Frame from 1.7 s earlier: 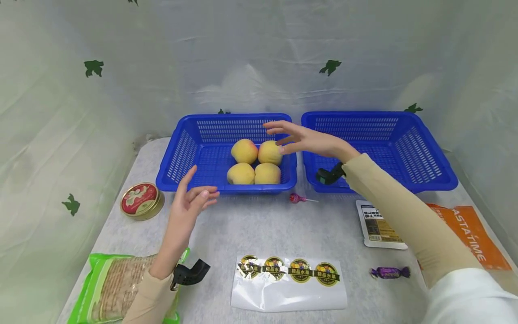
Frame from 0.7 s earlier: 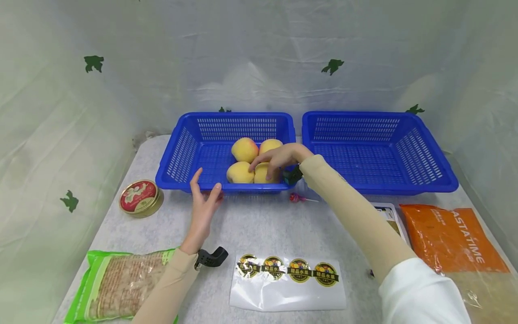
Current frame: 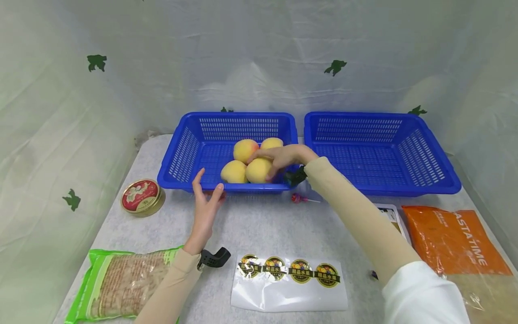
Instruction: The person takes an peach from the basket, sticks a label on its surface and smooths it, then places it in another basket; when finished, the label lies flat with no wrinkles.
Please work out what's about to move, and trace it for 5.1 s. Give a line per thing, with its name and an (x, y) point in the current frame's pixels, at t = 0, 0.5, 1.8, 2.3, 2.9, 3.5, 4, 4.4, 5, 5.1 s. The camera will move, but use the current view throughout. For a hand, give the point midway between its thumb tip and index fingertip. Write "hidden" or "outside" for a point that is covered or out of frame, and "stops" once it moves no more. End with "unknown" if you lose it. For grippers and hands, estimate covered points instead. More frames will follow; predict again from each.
yellow peach: (260, 171) (265, 163) (293, 229) (292, 227) stops
left hand: (204, 177) (205, 177) (207, 179) (210, 181) (209, 178) (258, 227) (302, 280) (304, 288) stops
right hand: (250, 171) (255, 159) (284, 226) (282, 224) (281, 222) (305, 219) (319, 262) (319, 269) stops

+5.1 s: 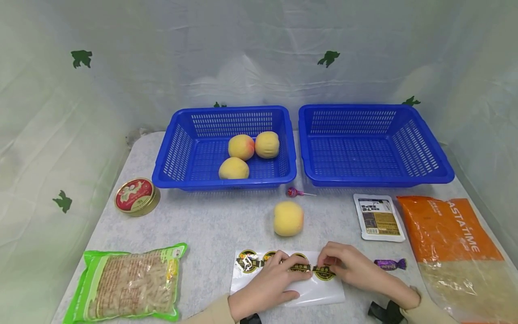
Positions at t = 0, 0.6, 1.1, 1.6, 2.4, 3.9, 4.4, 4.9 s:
round black and gold label: (325, 270) (309, 238) (291, 218) stops
left hand: (299, 284) (300, 274) (275, 220) (276, 214) (278, 210) (279, 212) (279, 214) (275, 212)
right hand: (317, 266) (300, 230) (280, 210) (281, 207) (283, 206) (288, 207) (286, 212) (285, 217)

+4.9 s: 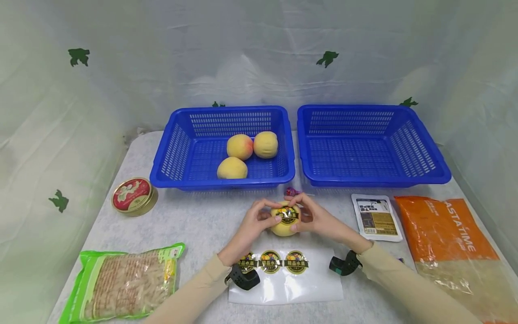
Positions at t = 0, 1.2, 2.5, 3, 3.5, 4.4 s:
yellow peach: (285, 220) (286, 219) (319, 169) (333, 146) (339, 155) (329, 166)
round black and gold label: (289, 215) (289, 215) (320, 163) (334, 140) (342, 149) (333, 166)
left hand: (273, 212) (277, 212) (316, 167) (330, 142) (338, 152) (334, 158)
right hand: (283, 217) (295, 205) (397, 180) stops

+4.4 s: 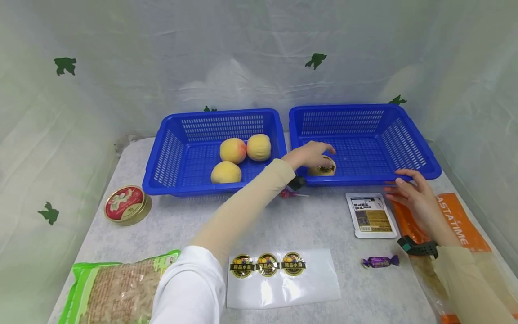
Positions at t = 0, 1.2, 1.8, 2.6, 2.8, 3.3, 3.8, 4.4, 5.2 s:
yellow peach: (226, 174) (226, 174) (226, 174) (226, 174) (225, 173) (223, 168) (239, 156) (283, 189) (293, 218)
left hand: (327, 158) (203, 185) (191, 181) stops
right hand: (388, 177) (368, 173) (274, 159) (215, 165) (212, 169) (211, 161) (231, 148) (275, 184) (283, 213)

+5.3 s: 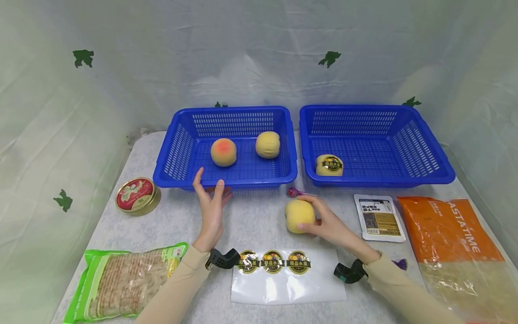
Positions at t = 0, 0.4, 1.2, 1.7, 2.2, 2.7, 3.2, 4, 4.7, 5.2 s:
round black and gold label: (298, 263) (298, 263) (298, 263) (297, 261) (298, 266) (306, 225) (303, 215) (304, 216) (300, 215) (299, 215)
left hand: (204, 175) (210, 178) (277, 284) (275, 281) (274, 282) (280, 256) (292, 215) (291, 210) (296, 214) (296, 213)
right hand: (291, 211) (297, 212) (293, 252) (290, 256) (292, 259) (300, 218) (298, 206) stops

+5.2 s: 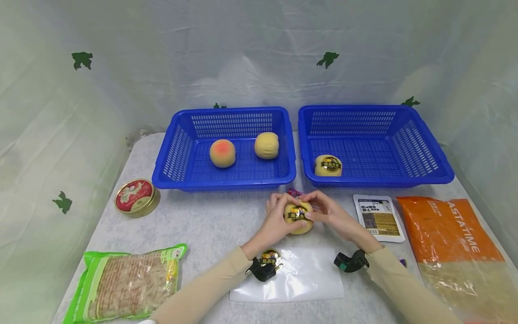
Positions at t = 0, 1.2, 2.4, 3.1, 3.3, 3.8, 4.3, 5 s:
yellow peach: (299, 218) (299, 219) (300, 219) (325, 170) (331, 137) (331, 131) (330, 139) (328, 145)
round black and gold label: (298, 215) (302, 216) (302, 217) (325, 168) (333, 134) (334, 124) (334, 133) (331, 136)
left hand: (295, 213) (288, 210) (296, 217) (320, 171) (328, 137) (331, 128) (328, 136) (320, 140)
right hand: (297, 207) (297, 203) (401, 179) stops

